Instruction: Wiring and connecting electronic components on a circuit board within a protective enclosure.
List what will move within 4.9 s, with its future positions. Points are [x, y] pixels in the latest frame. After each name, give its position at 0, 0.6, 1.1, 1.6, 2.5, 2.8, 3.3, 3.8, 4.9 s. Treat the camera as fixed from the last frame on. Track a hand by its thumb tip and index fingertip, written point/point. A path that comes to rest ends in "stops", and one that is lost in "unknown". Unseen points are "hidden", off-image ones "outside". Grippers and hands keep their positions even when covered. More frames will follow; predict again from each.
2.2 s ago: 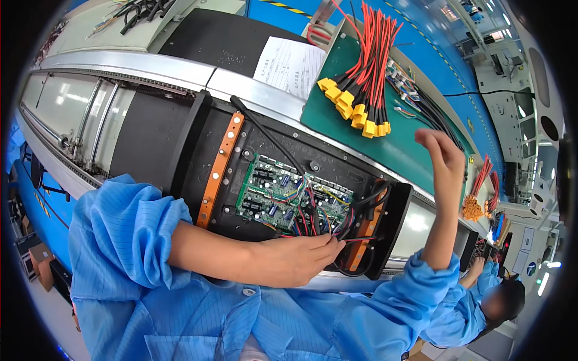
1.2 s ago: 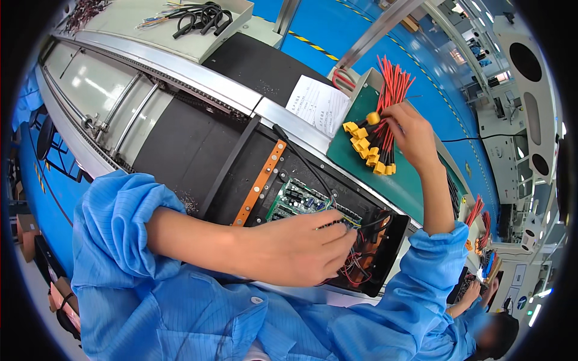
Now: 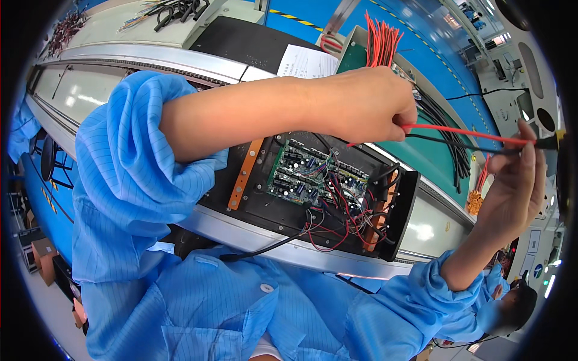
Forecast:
red and black lead with yellow connector: [461, 134] [420, 157] [396, 151] [392, 153] [390, 156] [392, 153] [391, 154] [353, 123] [382, 148]
left hand: [392, 135]/[382, 130] [386, 160]/[381, 155] [358, 156]/[349, 154] [350, 162]/[345, 158] [350, 167]/[345, 161] [368, 157]/[362, 147] [407, 151]/[395, 150] [366, 133]/[361, 130] [371, 151]/[371, 145]
right hand: [530, 155]/[522, 129] [399, 172]/[402, 150] [386, 181]/[387, 167] [379, 184]/[379, 173] [372, 182]/[371, 173] [372, 180]/[372, 171] [376, 183]/[374, 166] [413, 198]/[415, 185] [407, 210]/[416, 202]

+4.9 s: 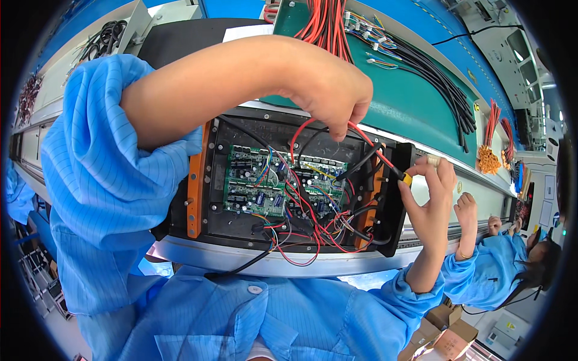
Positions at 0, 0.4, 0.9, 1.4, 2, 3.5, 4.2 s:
red and black lead with yellow connector: [348, 125] [351, 134] [339, 133] [340, 139] [341, 135] [339, 140] hidden
black enclosure with circuit board: [287, 185] [287, 185] [287, 185] [287, 185] [287, 185] [283, 180] [398, 207]
left hand: [332, 132]/[333, 123] [338, 142]/[333, 131] [331, 131]/[322, 125] [299, 155]/[296, 154] [263, 113]/[271, 118] [203, 178]/[228, 151] [183, 172]/[188, 176]
right hand: [402, 191]/[411, 180] [401, 199]/[407, 192] [408, 200]/[412, 193] [417, 199]/[415, 197] [413, 214]/[411, 207] [206, 299]/[205, 281] [147, 198]/[146, 192]

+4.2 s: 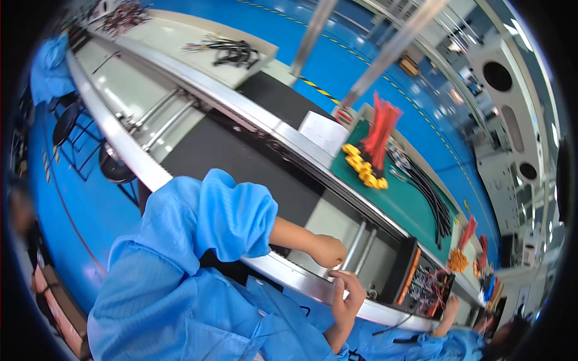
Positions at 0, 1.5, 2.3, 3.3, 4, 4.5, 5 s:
black cable with colored wire ends: hidden hidden hidden hidden hidden [414, 188] [445, 199]
left hand: [335, 262]/[329, 266] [284, 217]/[283, 217] [251, 216]/[253, 213] [256, 223]/[258, 223] [256, 216]/[258, 215] [257, 204]/[258, 203] [278, 204]/[286, 204]
right hand: [336, 282]/[331, 276] [283, 230]/[277, 226] [262, 221]/[262, 223] [267, 228]/[268, 229] [414, 198]/[419, 190] [415, 196]/[418, 187] [443, 215]/[444, 211]

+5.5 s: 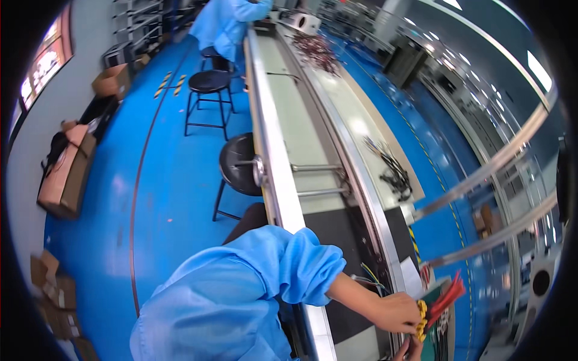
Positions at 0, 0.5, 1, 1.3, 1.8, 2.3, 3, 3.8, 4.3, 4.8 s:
black cable with colored wire ends: [384, 291] [383, 311] [381, 329] [373, 335] [370, 328] [372, 333] [364, 323] [370, 323] [376, 335] [394, 343]
left hand: [412, 326]/[403, 322] [389, 346]/[391, 345] [374, 334]/[369, 328] [372, 335]/[367, 332] [377, 323]/[371, 319] [376, 321]/[381, 318] [384, 312]/[382, 312] [383, 315]/[376, 315] [382, 326]/[378, 330] [390, 325]/[386, 331]
right hand: [407, 345]/[406, 343] [394, 334]/[384, 337] [377, 332]/[378, 332] [382, 337]/[389, 330] [379, 330]/[393, 319] [390, 330]/[382, 331] [378, 326]/[372, 323] [368, 325]/[400, 308] [376, 337]/[388, 327] [391, 346]/[395, 340]

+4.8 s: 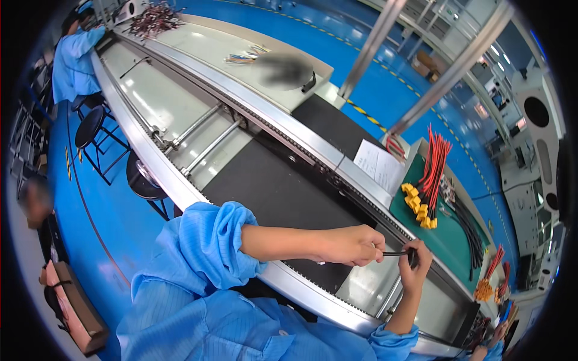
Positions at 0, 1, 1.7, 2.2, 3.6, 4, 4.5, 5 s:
black cable with colored wire ends: [405, 255] [264, 75] hidden hidden hidden hidden hidden hidden
black cable with colored wire ends: hidden hidden [471, 226] [492, 220] [381, 306] [388, 224] [385, 231] [416, 235]
left hand: [380, 251]/[380, 258] [242, 79]/[253, 66] [278, 81]/[302, 72] [391, 217]/[416, 219] unknown
right hand: [404, 258]/[405, 251] [446, 234]/[445, 233] [467, 230]/[470, 227] [490, 227]/[488, 227] [393, 243]/[385, 247] [393, 243]/[385, 249] [399, 249]/[401, 252] [380, 250]/[378, 250]

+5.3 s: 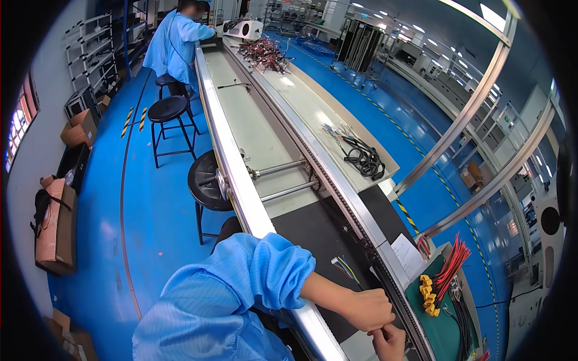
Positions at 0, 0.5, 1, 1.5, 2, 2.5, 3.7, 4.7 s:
black cable with colored wire ends: [381, 327] [383, 317] [389, 316] [388, 313] [386, 315] [387, 312] [394, 313] [422, 152]
left hand: [374, 324]/[377, 318] [382, 318]/[377, 313] [389, 309]/[386, 301] [398, 303]/[392, 302] [394, 305]/[391, 301] [394, 306]/[392, 303] [384, 307]/[378, 304] [387, 159]/[391, 163]
right hand: [369, 328]/[369, 326] [400, 309]/[407, 303] [385, 316]/[397, 305] [393, 316]/[384, 309] [389, 314]/[379, 310] [394, 318]/[381, 314] [378, 318]/[393, 303] [389, 320]/[384, 318]

